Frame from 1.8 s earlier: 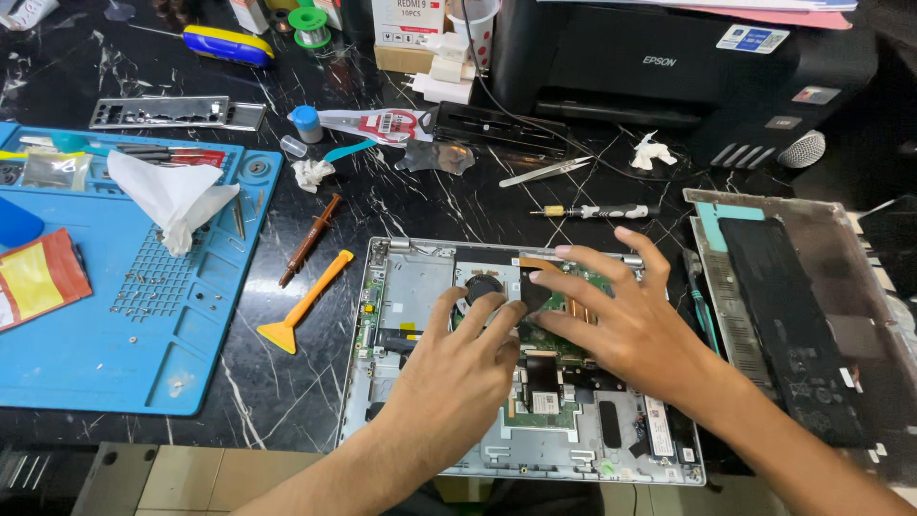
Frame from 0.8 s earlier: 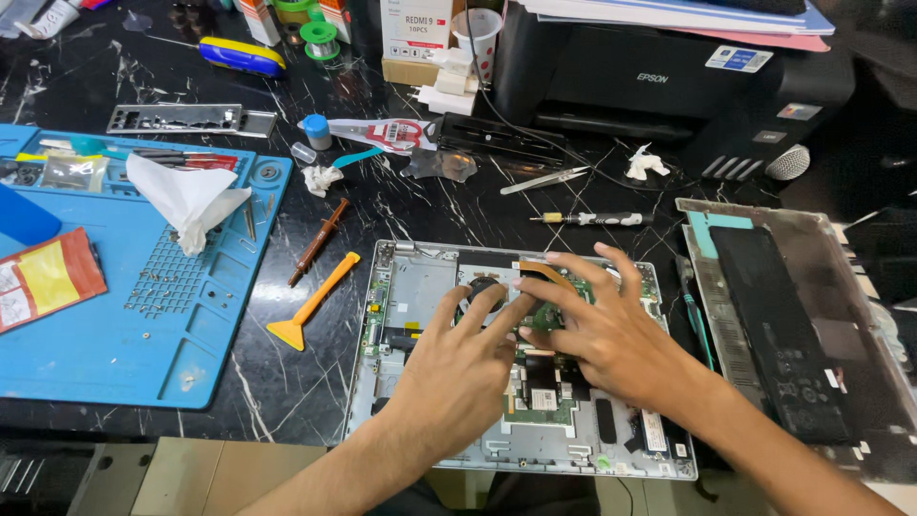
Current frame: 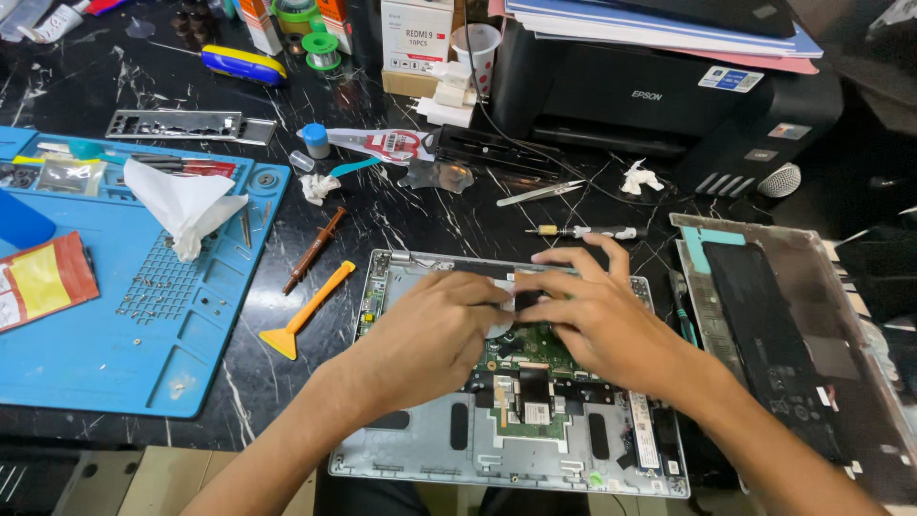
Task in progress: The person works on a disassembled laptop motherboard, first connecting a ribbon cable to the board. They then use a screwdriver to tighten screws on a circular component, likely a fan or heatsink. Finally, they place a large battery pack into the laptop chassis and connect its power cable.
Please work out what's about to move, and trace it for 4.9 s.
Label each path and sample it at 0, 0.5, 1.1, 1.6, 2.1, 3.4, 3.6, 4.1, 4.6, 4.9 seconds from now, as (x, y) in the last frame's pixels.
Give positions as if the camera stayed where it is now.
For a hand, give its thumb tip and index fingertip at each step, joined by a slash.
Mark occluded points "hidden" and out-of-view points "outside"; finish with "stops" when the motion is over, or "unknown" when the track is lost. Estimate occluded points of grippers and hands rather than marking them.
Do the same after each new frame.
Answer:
black and white precision screwdriver: (586, 232) (586, 232) (586, 232) (590, 233) (611, 229) (632, 366) (613, 368) (623, 351) (619, 372) (617, 369)
left hand: (474, 332)/(513, 321) (485, 330)/(510, 311) (498, 320)/(504, 309) (519, 306)/(518, 288) (551, 254)/(551, 215) (524, 371)/(549, 364) (516, 361)/(537, 358) (503, 321)/(516, 321) (510, 330)/(518, 338) (510, 336)/(517, 341)
right hand: (563, 324)/(516, 326) (546, 325)/(516, 327) (550, 330)/(515, 326) (605, 252)/(596, 228) (622, 239)/(627, 223) (648, 362)/(661, 366) (639, 371)/(653, 383) (661, 360)/(685, 382) (677, 388)/(702, 397) (674, 379)/(695, 393)

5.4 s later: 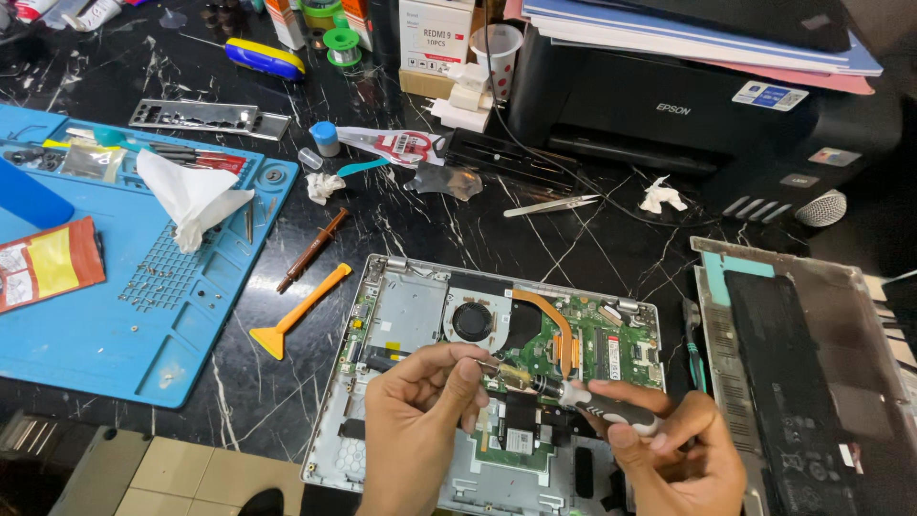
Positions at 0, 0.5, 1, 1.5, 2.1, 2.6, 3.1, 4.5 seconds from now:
black and white precision screwdriver: (582, 397) (614, 345) (574, 330) (546, 333) (522, 324) (533, 319) stops
left hand: (475, 359)/(489, 356) (492, 378)/(488, 352) (509, 399)/(485, 361) (510, 399)/(483, 359) (509, 401)/(482, 362) stops
right hand: (620, 413)/(658, 447) (626, 345)/(680, 297) (580, 333)/(609, 275) (549, 340)/(560, 290) (518, 339)/(511, 292) (503, 325)/(548, 301) (497, 322)/(536, 295) (505, 331)/(515, 287)

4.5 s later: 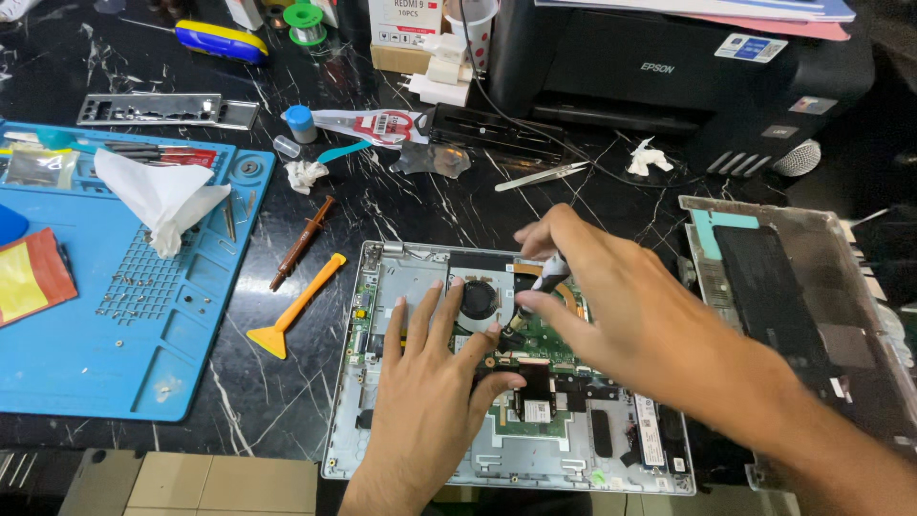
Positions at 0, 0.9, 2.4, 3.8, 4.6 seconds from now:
black and white precision screwdriver: (543, 284) (534, 300) (593, 369) (554, 339) (488, 221)
left hand: (524, 378)/(494, 337) (526, 378)/(493, 337) (465, 333)/(471, 327) (461, 348)/(465, 331) (486, 342)/(447, 302)
right hand: (521, 303)/(525, 257) (519, 321)/(530, 298) (648, 400)/(703, 426) (593, 337)/(621, 354) (476, 223)/(488, 185)

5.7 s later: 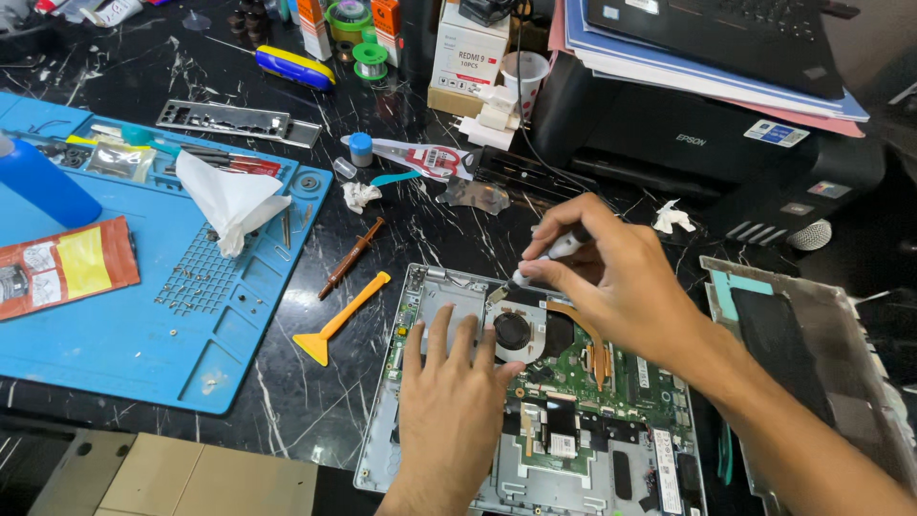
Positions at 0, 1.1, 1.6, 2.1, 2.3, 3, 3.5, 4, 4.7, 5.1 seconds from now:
black and white precision screwdriver: (540, 264) (649, 323) (665, 335) (669, 342) (667, 345) (610, 255) (560, 259) (552, 265) (523, 266) (524, 264)
left hand: (521, 363)/(488, 329) (495, 340)/(528, 334) (514, 354)/(556, 351) (536, 365)/(573, 356) (549, 363)/(581, 358) (530, 374)/(498, 328) stops
right hand: (523, 272)/(538, 243) (673, 316)/(714, 317) (689, 328)/(729, 331) (691, 334)/(729, 336) (694, 338)/(728, 338) (599, 247)/(634, 223) (542, 265)/(568, 234) (534, 269)/(561, 238) (507, 273)/(519, 251) (489, 271)/(533, 245)

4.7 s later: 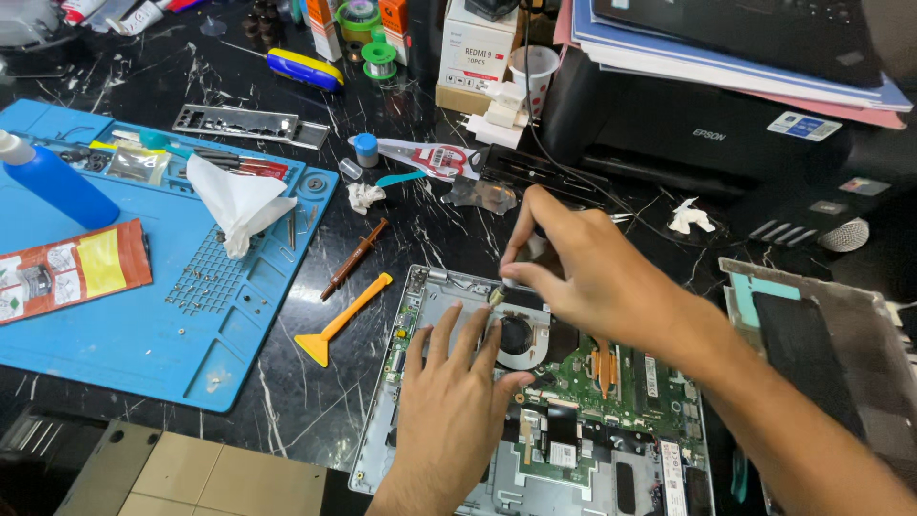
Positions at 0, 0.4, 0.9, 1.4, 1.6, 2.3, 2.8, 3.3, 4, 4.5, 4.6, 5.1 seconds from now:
black and white precision screwdriver: (519, 268) (520, 266) (511, 268) (498, 266) (505, 268) (509, 265) (503, 265) (518, 264) (499, 273) (575, 279) (619, 306) (710, 397)
left hand: (531, 376)/(495, 326) (530, 375)/(494, 324) (528, 380)/(493, 323) (535, 385)/(492, 324) (535, 387)/(491, 323) (539, 387)/(492, 322) (537, 388)/(493, 325) (537, 387)/(492, 324) (535, 386)/(492, 323) (535, 391)/(493, 324) (528, 386)/(499, 330) (543, 386)/(536, 378)
right hand: (502, 275)/(514, 253) (484, 273)/(528, 246) (484, 283)/(513, 245) (481, 276)/(496, 246) (487, 290)/(501, 248) (478, 272)/(517, 240) (492, 280)/(492, 247) (483, 277)/(526, 241) (485, 290)/(488, 266) (557, 283)/(581, 258) (606, 312)/(635, 290) (698, 396)/(746, 403)

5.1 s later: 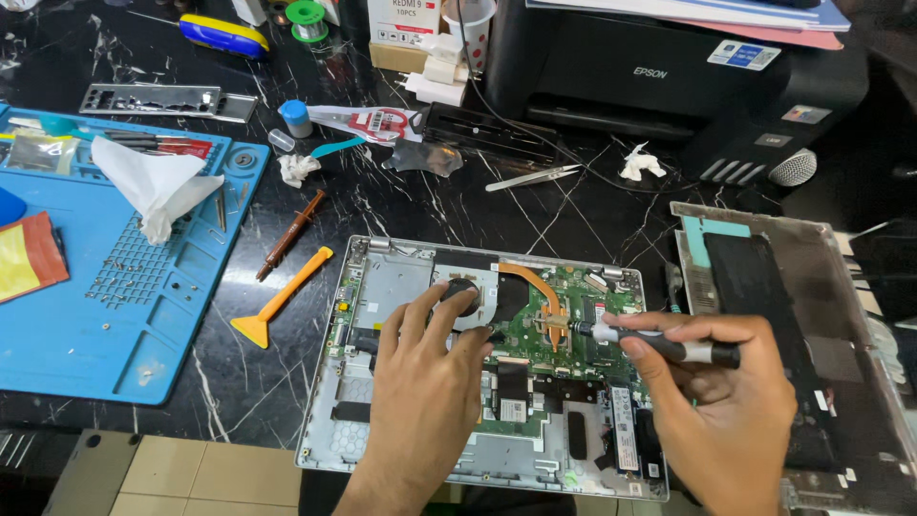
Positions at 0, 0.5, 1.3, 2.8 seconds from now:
black and white precision screwdriver: (638, 338) (623, 347) (605, 363) (467, 217)
left hand: (487, 346)/(482, 338) (511, 362)/(491, 353) (519, 379)/(479, 358) (311, 300)/(316, 299)
right hand: (632, 339)/(677, 340) (620, 345)/(656, 349) (603, 360)/(635, 358) (491, 330)/(497, 287)

